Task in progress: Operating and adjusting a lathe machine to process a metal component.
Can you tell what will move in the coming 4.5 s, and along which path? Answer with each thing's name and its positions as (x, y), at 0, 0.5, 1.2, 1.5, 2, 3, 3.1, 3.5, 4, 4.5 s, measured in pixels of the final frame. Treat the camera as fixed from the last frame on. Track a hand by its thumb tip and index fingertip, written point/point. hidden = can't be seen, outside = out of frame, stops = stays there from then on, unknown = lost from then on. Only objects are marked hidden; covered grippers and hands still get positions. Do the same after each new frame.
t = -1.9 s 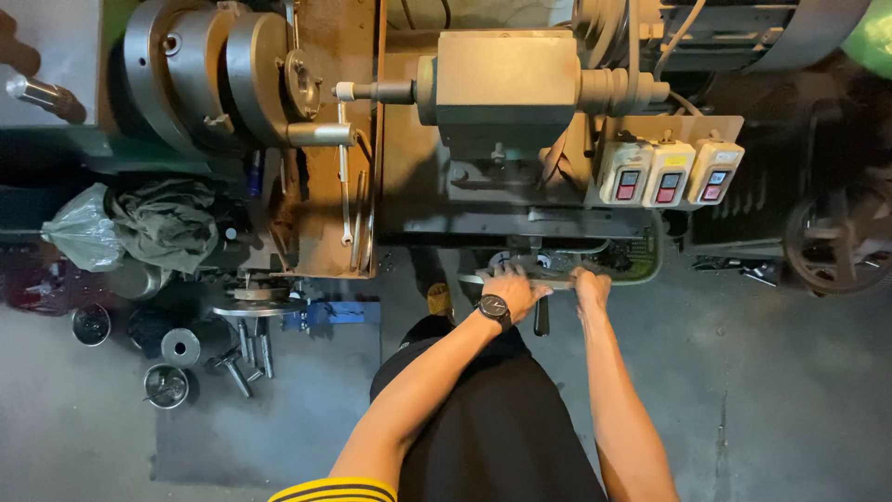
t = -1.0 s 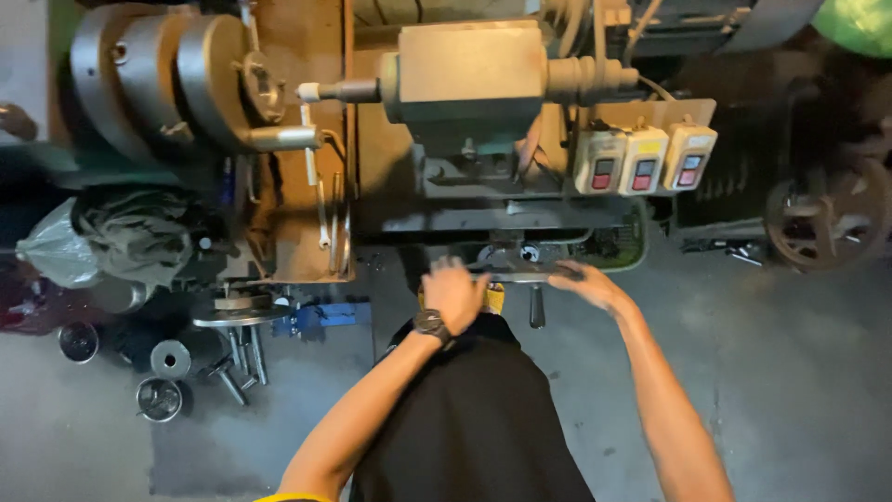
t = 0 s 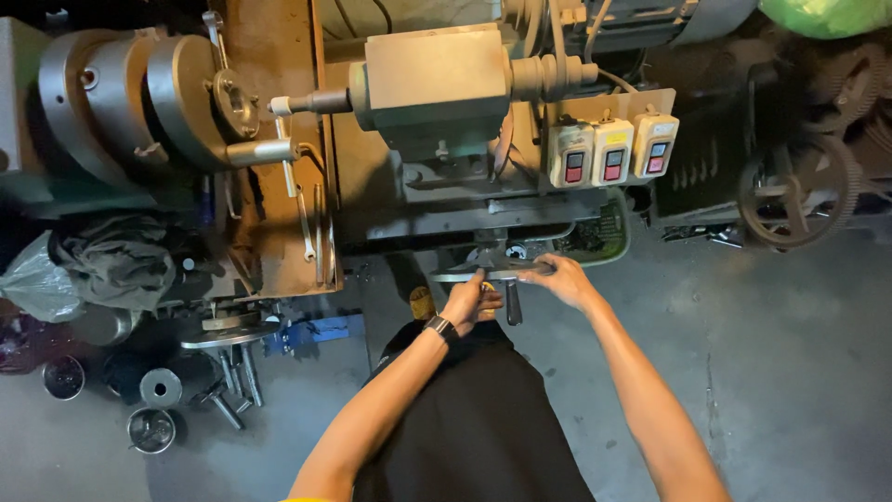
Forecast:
left hand: (480, 270)/(495, 288) (491, 266)/(500, 280) (491, 264)/(496, 278) (490, 263)/(495, 274) (485, 266)/(492, 277) (473, 269)/(484, 271) (472, 269)/(483, 270) (468, 272)/(481, 275) (465, 271)/(477, 276) (461, 269)/(476, 278)
right hand: (523, 278)/(539, 262) (518, 282)/(541, 263) (513, 284)/(541, 264) (509, 286)/(542, 263) (507, 284)/(534, 269) (493, 285)/(531, 267) (492, 286)/(529, 269) (489, 289)/(528, 266) (491, 287)/(525, 265) (532, 283)/(548, 263)

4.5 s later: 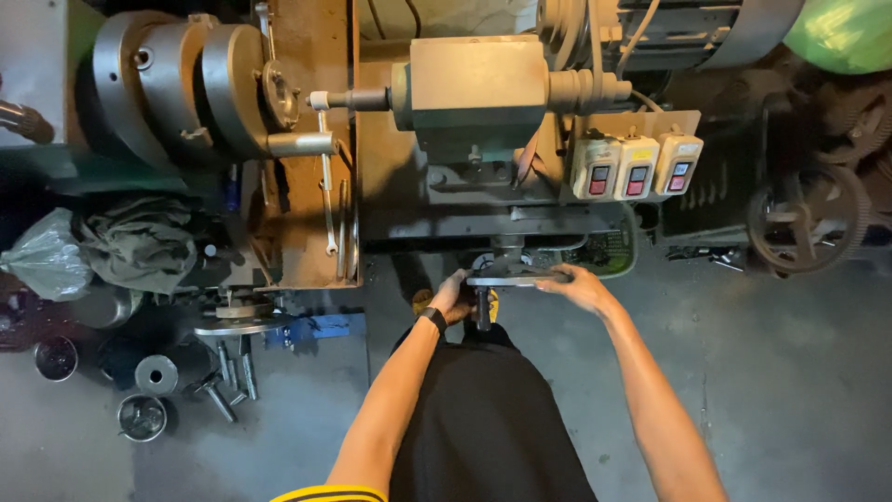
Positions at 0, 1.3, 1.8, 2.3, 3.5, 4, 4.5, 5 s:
left hand: (466, 270)/(480, 279) (462, 271)/(471, 269) (457, 270)/(464, 266) (458, 268)/(463, 275) (460, 270)/(455, 283) (492, 283)/(473, 269) (496, 287)/(474, 268) (504, 286)/(479, 270)
right hand: (538, 287)/(553, 269) (529, 290)/(553, 275) (523, 288)/(551, 271) (515, 286)/(545, 275) (501, 289)/(539, 272) (522, 267)/(551, 261) (555, 264)/(560, 257) (555, 265)/(559, 270)

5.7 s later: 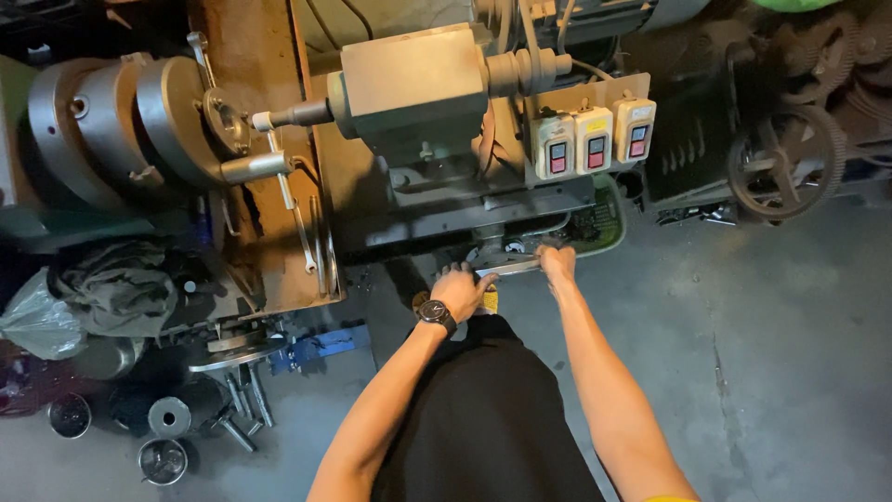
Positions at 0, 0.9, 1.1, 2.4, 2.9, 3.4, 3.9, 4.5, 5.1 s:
left hand: (494, 274)/(465, 269) (503, 283)/(475, 288) (499, 286)/(477, 274) (488, 279)/(461, 263) (491, 282)/(464, 269) (495, 282)/(469, 274) (498, 277)/(469, 265) (503, 275)/(471, 268) (513, 275)/(479, 273)

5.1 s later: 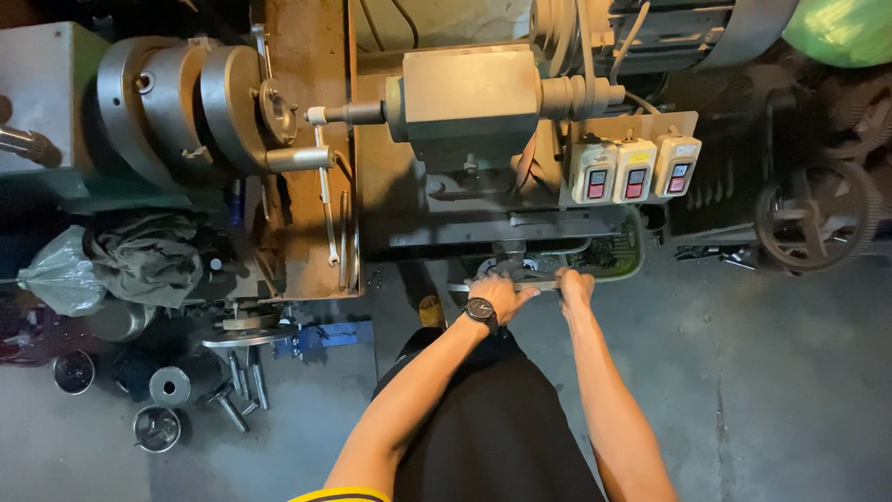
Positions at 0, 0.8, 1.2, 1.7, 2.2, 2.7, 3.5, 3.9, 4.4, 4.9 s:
large metal handwheel with crank handle: (520, 283) (517, 284) (514, 285) (513, 287) (510, 286) (514, 292) (516, 294) (511, 296) (501, 277) (489, 295)
left hand: (538, 291)/(502, 284) (544, 291)/(507, 284) (544, 292)/(508, 288) (545, 294)/(509, 290) (546, 295)/(514, 291) (518, 298)/(490, 283) (503, 301)/(481, 283) (509, 302)/(486, 283) (528, 286)/(501, 265) (549, 325)/(545, 298)
right hand: (561, 270)/(558, 275) (561, 269)/(560, 275) (559, 269)/(559, 275) (559, 271)/(558, 275) (565, 272)/(555, 272) (557, 276)/(555, 281) (560, 276)/(559, 279) (560, 278)/(556, 279) (558, 303)/(546, 307) (537, 322)/(540, 310)

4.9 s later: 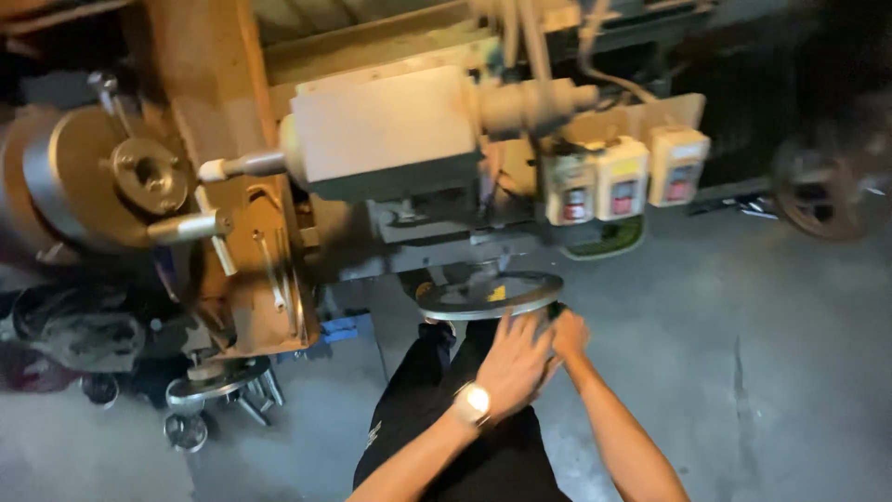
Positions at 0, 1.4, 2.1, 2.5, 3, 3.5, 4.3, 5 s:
large metal handwheel with crank handle: (489, 294) (401, 311) stops
left hand: (553, 358)/(548, 326) (216, 277)/(234, 266) (236, 249)/(252, 246) (248, 251)/(263, 252) (264, 220)/(288, 223) (221, 251)/(225, 242) (255, 267)/(255, 264) (224, 227)/(244, 213)
right hand: (545, 316)/(547, 303) (272, 292)/(257, 292) (221, 282)/(233, 288) (218, 279)/(232, 293) (335, 240)/(327, 259) unknown

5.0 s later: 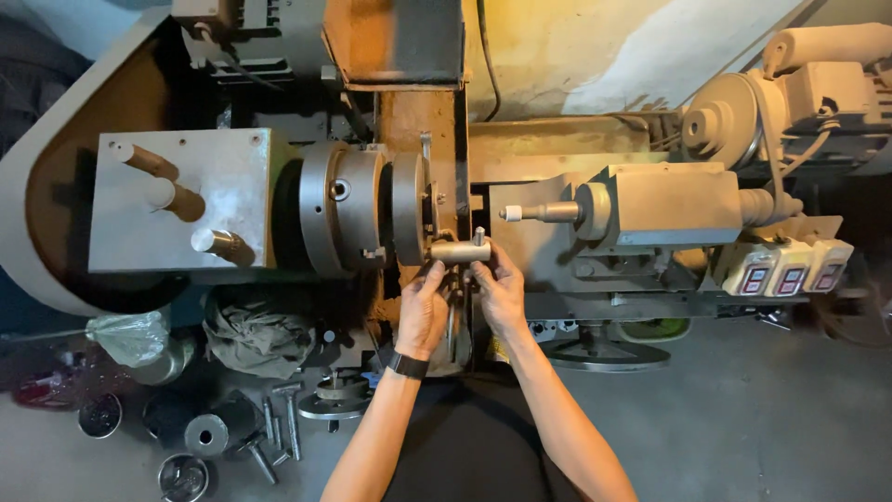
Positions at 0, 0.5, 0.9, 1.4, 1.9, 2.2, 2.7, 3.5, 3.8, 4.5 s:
large metal handwheel with crank handle: (604, 354) (604, 354) (604, 354) (604, 354) (604, 354) (604, 354) (604, 354) (604, 354) (604, 354) (573, 381)
steel T-handle chuck key: (461, 252) (503, 342) (474, 369) (483, 362) (451, 368) (435, 375) (427, 379) (435, 366) (459, 379) (468, 367)
thin dark hex key: hidden hidden hidden hidden (90, 182) (128, 172) (125, 167) hidden hidden hidden
left hand: (438, 266)/(447, 257) (405, 329)/(403, 322) (428, 313)/(416, 313) (356, 327)/(354, 321) (78, 199)/(75, 197) (114, 190)/(119, 191) (113, 186)/(115, 186) (409, 420)/(393, 349) (440, 396)/(436, 368) (471, 397)/(462, 382)
right hand: (473, 264)/(477, 237) (526, 349)/(516, 326) (501, 374)/(488, 346) (511, 359)/(500, 334) (483, 362)/(476, 337) (469, 369)/(465, 343) (464, 374)/(460, 350) (446, 376)/(440, 349) (482, 377)/(475, 371) (507, 410)/(507, 395)

